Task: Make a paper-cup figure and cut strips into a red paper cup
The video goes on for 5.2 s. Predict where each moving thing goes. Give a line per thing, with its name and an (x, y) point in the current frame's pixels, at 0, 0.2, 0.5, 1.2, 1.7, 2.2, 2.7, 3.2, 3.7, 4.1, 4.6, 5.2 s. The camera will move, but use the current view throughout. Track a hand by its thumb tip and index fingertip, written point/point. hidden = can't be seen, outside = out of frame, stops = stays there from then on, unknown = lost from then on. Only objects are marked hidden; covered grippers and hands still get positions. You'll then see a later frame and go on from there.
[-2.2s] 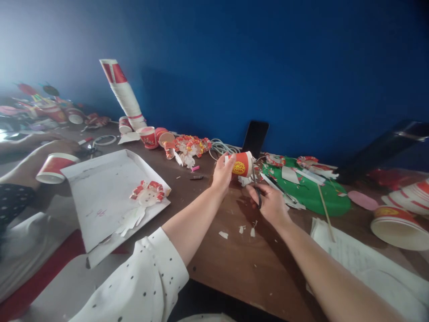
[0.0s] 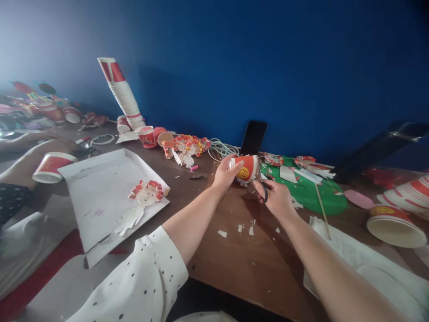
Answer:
red paper cup with yellow logo: (245, 168) (246, 169) (247, 171) (254, 176) (265, 167) (260, 169) (262, 173) (262, 171) (264, 162) (269, 166) (274, 174) (270, 172)
black-handled scissors: (261, 179) (261, 179) (263, 179) (280, 171) (290, 176) (279, 177) (303, 177) (295, 175) (295, 174) (297, 174) (303, 173) (298, 170)
right hand: (252, 181)/(257, 193) (252, 180)/(255, 189) (255, 179)/(258, 189) (264, 177)/(266, 170) (275, 173)/(282, 175) (267, 177)/(269, 173) (288, 172)/(295, 169) (282, 173)/(288, 169) (285, 169)/(285, 169) (287, 168)/(286, 169) (291, 166)/(291, 168) (288, 169)/(289, 164)

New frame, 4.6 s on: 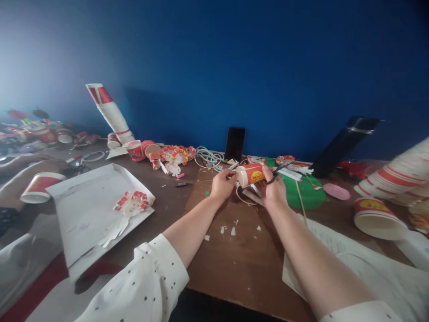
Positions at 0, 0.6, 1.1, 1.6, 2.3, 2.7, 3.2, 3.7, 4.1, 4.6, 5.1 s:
red paper cup with yellow logo: (251, 174) (247, 173) (219, 156) (220, 155) (226, 159) (227, 158) (229, 159) (229, 159) (228, 160) (232, 161) (233, 161)
black-handled scissors: (275, 171) (271, 169) (235, 182) (231, 185) (234, 182) (234, 182) (235, 181) (235, 180) (232, 180) (236, 178) (236, 178)
left hand: (237, 175)/(236, 176) (236, 173)/(234, 174) (220, 163)/(220, 165) (222, 164)/(221, 165) (229, 166)/(228, 172) (229, 166)/(227, 174) (229, 167)/(229, 173) (230, 167)/(231, 174) (226, 164)/(227, 174) (230, 168)/(232, 180) (231, 169)/(231, 180)
right hand: (263, 166)/(266, 168) (261, 169)/(264, 164) (228, 186)/(229, 184) (222, 192)/(224, 192) (225, 188)/(225, 182) (225, 188)/(225, 183) (226, 187)/(226, 183) (227, 187)/(227, 183) (226, 188)/(225, 185) (228, 185)/(229, 181) (227, 181)/(229, 180)

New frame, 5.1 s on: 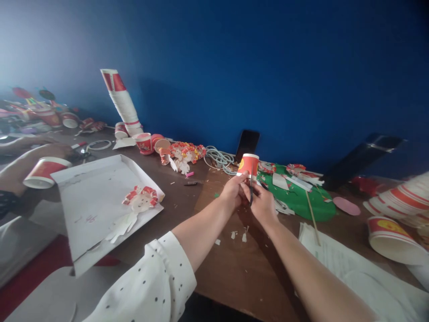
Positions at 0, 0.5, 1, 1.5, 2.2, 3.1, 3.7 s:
right hand: (242, 186)/(241, 184) (243, 185)/(241, 185) (243, 183)/(242, 186) (245, 182)/(243, 188) (246, 182)/(246, 193) (248, 182)/(249, 195) (247, 183)/(246, 190)

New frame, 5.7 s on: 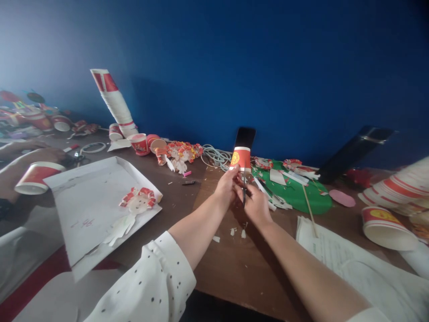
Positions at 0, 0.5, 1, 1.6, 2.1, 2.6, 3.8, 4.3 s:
red paper cup with yellow logo: (241, 159) (242, 161) (243, 160) (246, 162) (248, 163) (248, 164) (238, 158) (243, 162)
black-handled scissors: (244, 182) (245, 183) (246, 182) (250, 178) (252, 178) (252, 177) (244, 185) (244, 184)
right hand: (236, 188)/(236, 182) (237, 184)/(236, 183) (238, 184)/(236, 183) (241, 181)/(240, 182) (243, 179)/(241, 185) (244, 179)/(244, 190) (235, 191)/(235, 187) (235, 189)/(236, 182)

